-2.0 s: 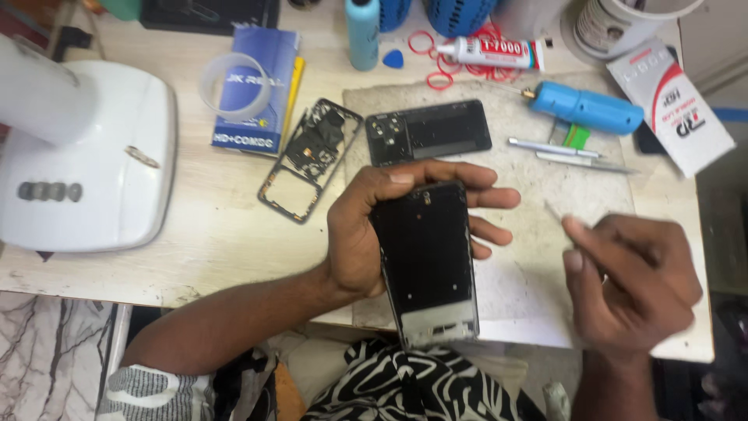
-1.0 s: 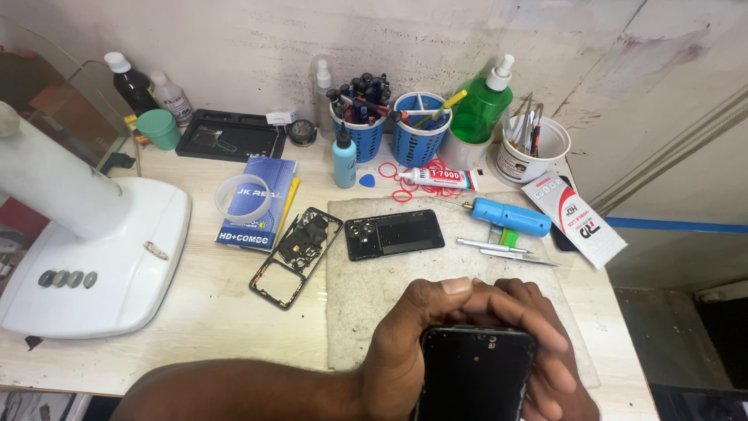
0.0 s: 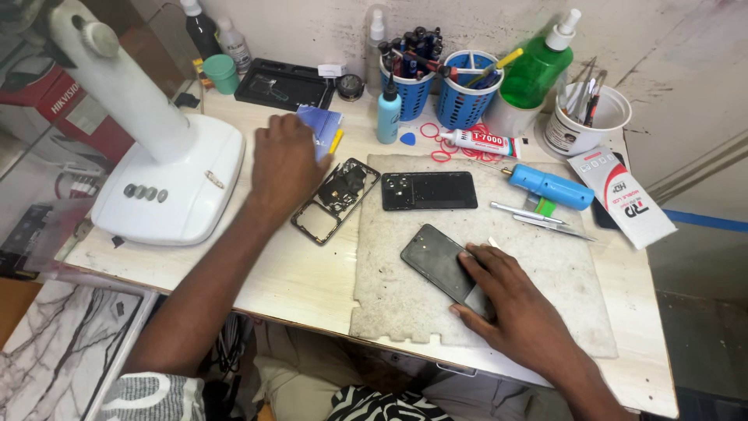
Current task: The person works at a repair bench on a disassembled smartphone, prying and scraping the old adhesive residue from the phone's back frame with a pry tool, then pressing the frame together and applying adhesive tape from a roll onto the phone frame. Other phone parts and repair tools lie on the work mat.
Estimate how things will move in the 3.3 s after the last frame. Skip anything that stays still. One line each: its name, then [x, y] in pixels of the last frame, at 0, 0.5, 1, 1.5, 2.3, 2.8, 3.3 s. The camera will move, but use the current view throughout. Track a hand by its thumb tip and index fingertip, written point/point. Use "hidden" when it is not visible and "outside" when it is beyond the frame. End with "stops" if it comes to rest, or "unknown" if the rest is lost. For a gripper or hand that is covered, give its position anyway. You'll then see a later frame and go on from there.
black phone body with grey lower section: [446, 267] [464, 269] stops
translucent white tape roll: [371, 159] [485, 186] [467, 196] [475, 196] [456, 207] [469, 226] [470, 248]
left hand: [327, 160]/[308, 135] [461, 203]/[453, 200] [433, 212]/[443, 220] [444, 237]/[446, 224] [451, 255]/[417, 246] [442, 259]/[436, 264] [453, 307]/[442, 278]
right hand: [456, 311]/[463, 250] [494, 241]/[508, 175] [511, 214]/[508, 195] [474, 255]/[490, 183] [485, 235]/[487, 218] [503, 213]/[486, 208] [484, 221]/[469, 209]

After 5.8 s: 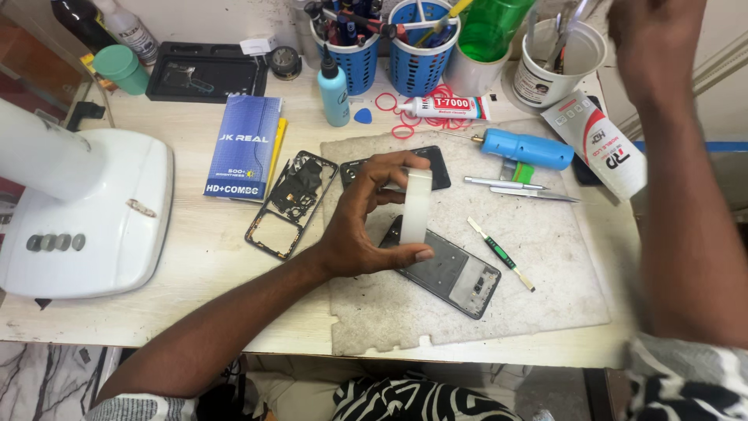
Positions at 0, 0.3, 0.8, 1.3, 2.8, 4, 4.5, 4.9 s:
translucent white tape roll: [416, 208] [425, 212] [425, 219] [398, 242] [405, 280] [396, 290] [398, 286] [386, 265]
orange-handled craft knife: hidden hidden [518, 182] [474, 278] [541, 325] [536, 338] [556, 340] [594, 316]
left hand: [426, 258]/[409, 184] [436, 259]/[418, 185] [434, 271]/[418, 179] [413, 278]/[421, 199] [425, 321]/[433, 244] [416, 325]/[427, 253] [408, 326]/[424, 249] [398, 307]/[402, 222]
right hand: [593, 18]/[580, 26] [535, 120]/[565, 128] [539, 200]/[518, 185] [501, 323]/[466, 310] [471, 314]/[478, 287] [492, 338]/[461, 297] [496, 326]/[482, 304] [521, 305]/[502, 296]

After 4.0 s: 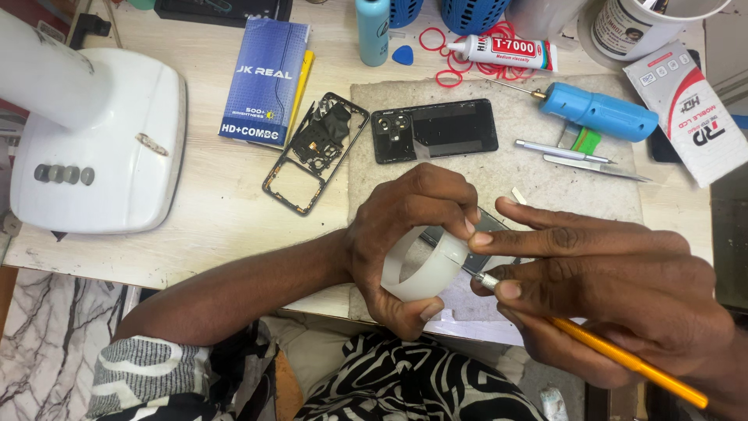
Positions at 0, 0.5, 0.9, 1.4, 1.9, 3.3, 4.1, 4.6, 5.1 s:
translucent white tape roll: [424, 262] [426, 257] [416, 235] [426, 229] [422, 228] [431, 242] [438, 269] [432, 272] [425, 277]
orange-handled craft knife: [581, 336] [602, 340] [651, 319] [550, 324] [561, 323] [607, 335] [609, 325] [609, 332] [601, 357]
left hand: [441, 300]/[465, 226] [433, 301]/[461, 220] [425, 281]/[441, 189] [434, 275]/[450, 186] [430, 278]/[449, 187] [440, 284]/[471, 202] [451, 311]/[479, 236] [447, 315]/[476, 240] [436, 327]/[473, 249]
right hand: [527, 327]/[497, 279] [531, 314]/[520, 289] [561, 293]/[544, 282] [502, 294]/[504, 270] [509, 298]/[514, 269] [560, 317]/[542, 286] [555, 324]/[549, 301] [545, 336]/[542, 296] [548, 333]/[536, 313]

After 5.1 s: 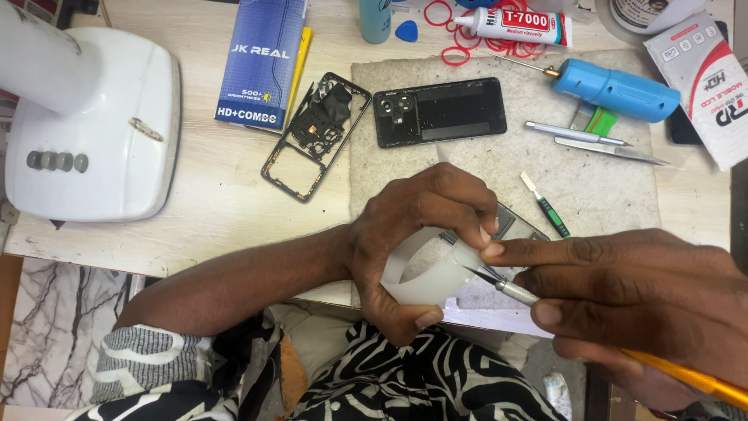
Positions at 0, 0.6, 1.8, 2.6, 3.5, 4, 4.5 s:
translucent white tape roll: [429, 265] [408, 219] [430, 234] [428, 237] [434, 252] [435, 252] [422, 224]
orange-handled craft knife: [608, 345] [626, 367] [621, 345] [578, 325] [586, 330] [568, 325] [699, 319]
left hand: [439, 316]/[479, 238] [408, 260]/[438, 168] [432, 286]/[462, 195] [435, 289]/[462, 198] [444, 300]/[475, 217] [444, 303]/[479, 219] [424, 269]/[452, 183]
right hand: [553, 320]/[541, 300] [568, 357]/[558, 327] [536, 312]/[536, 284] [522, 311]/[514, 275] [523, 317]/[507, 280] [506, 309]/[493, 269] [611, 281]/[591, 250]

